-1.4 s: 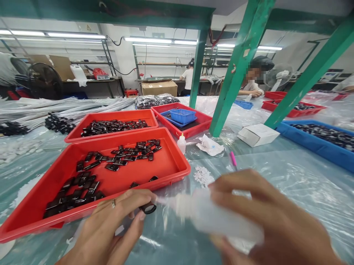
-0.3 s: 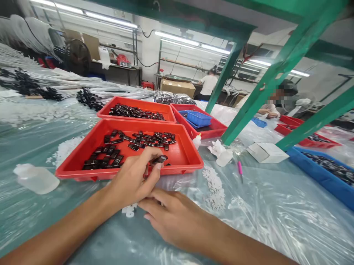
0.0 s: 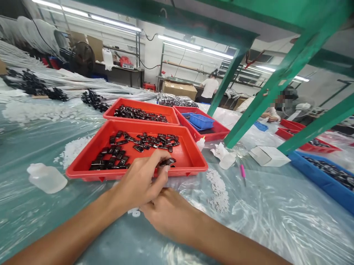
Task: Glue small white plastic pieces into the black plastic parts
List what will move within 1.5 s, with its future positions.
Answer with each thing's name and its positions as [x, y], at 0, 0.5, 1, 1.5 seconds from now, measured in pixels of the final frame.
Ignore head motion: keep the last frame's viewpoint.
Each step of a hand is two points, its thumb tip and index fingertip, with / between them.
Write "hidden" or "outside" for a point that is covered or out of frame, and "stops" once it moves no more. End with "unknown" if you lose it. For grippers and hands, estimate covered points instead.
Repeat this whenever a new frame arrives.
black plastic shell: [167, 162] [180, 185] [182, 183] [174, 183]
small white plastic insert: hidden [190, 182] [185, 179] [182, 183]
left hand: [165, 166]/[169, 164] [177, 186]/[184, 182] [180, 185]/[183, 194] [175, 188]/[178, 183]
right hand: [150, 204]/[142, 208] [194, 182]/[190, 182] [187, 187]/[185, 189] [210, 200]/[211, 204]

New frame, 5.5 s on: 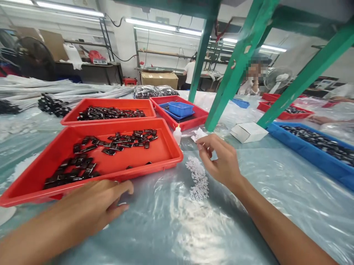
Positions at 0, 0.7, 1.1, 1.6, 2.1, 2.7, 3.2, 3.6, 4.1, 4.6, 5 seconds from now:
translucent glue squeeze bottle: [208, 144] [208, 144] [208, 144] [207, 144] [187, 184] [190, 195] [188, 203] [188, 204] [190, 204] [192, 205] [209, 145]
black plastic shell: hidden hidden hidden [120, 160] [141, 182] [147, 190] [148, 193] [148, 193] [147, 192] [148, 193] [146, 191]
right hand: [202, 145]/[197, 147] [189, 148]/[187, 137] [184, 138]/[182, 123] [202, 145]/[209, 140] [181, 196]/[184, 176] [188, 206]/[184, 191] [189, 210]/[182, 199] [189, 211]/[182, 199] unknown

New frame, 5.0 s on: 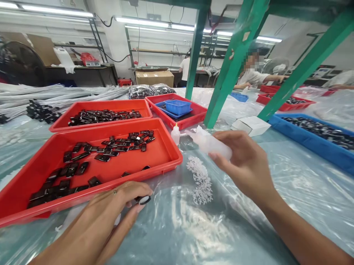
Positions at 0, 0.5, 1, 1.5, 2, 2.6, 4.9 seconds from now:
black plastic shell: [143, 199] [139, 195] [120, 168] [127, 176] [138, 193] [138, 202] hidden
small white plastic insert: hidden hidden hidden [137, 203] [140, 192] hidden hidden
left hand: [137, 208]/[145, 190] [135, 202]/[147, 192] [108, 168]/[122, 167] [121, 179]/[133, 169] [138, 199]/[148, 186] [139, 199]/[148, 203] unknown
right hand: [209, 152]/[216, 140] [208, 144]/[217, 134] [133, 215]/[121, 224] [135, 202]/[131, 203] [146, 192]/[139, 198] [145, 197]/[139, 203] unknown

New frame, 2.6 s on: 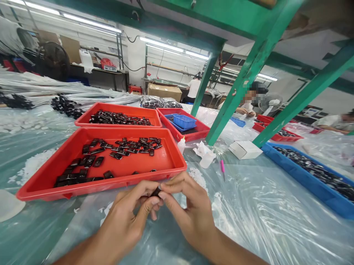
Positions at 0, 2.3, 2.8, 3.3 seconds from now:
black plastic shell: [157, 193] hidden hidden [163, 203]

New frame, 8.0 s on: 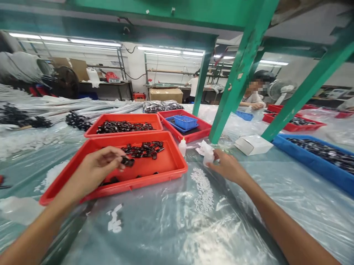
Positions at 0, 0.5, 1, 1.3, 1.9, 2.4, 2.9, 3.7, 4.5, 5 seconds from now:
translucent glue squeeze bottle: [209, 158] [188, 176] [182, 189] [184, 196] [187, 204] [186, 207] [187, 211] [208, 153] [190, 201] [190, 211]
black plastic shell: [127, 162] [147, 175] [146, 182] [150, 186] [154, 191] [154, 192] [155, 194] [156, 197] [152, 192] [153, 196]
left hand: [126, 158]/[124, 156] [150, 176]/[146, 175] [148, 182]/[146, 182] [148, 185]/[155, 181] [154, 192]/[159, 187] [155, 193]/[159, 188] [149, 192]/[158, 189] [151, 196]/[155, 194] [149, 192]/[153, 187] [149, 197]/[152, 191]
right hand: [209, 163]/[211, 158] [187, 179]/[185, 165] [185, 195]/[178, 181] [186, 203]/[180, 186] [188, 210]/[182, 197] [189, 213]/[182, 199] [196, 215]/[181, 211] [203, 156]/[209, 149] [191, 205]/[181, 191] [191, 218]/[179, 205]

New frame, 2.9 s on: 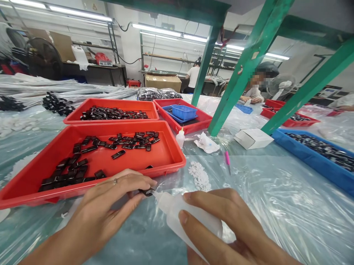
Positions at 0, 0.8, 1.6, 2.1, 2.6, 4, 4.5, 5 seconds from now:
translucent glue squeeze bottle: [188, 219] [208, 145] [192, 204] [191, 217] [190, 220] [196, 215] [204, 147] [203, 152]
black plastic shell: [147, 192] [148, 196] [143, 190] [145, 195] [143, 196] [143, 194] [128, 168] [121, 160]
left hand: [140, 190]/[151, 187] [142, 195]/[147, 192] [139, 190]/[145, 184] [139, 195]/[144, 189] [136, 196]/[141, 190] [142, 200]/[142, 187] [128, 174]/[127, 166] [122, 159]/[126, 156]
right hand: [199, 221]/[180, 219] [202, 148]/[210, 141] [192, 207]/[180, 191] [193, 226]/[177, 210] [194, 220]/[179, 207] [195, 218]/[185, 204] [202, 152]/[206, 145] [115, 244]/[108, 242]

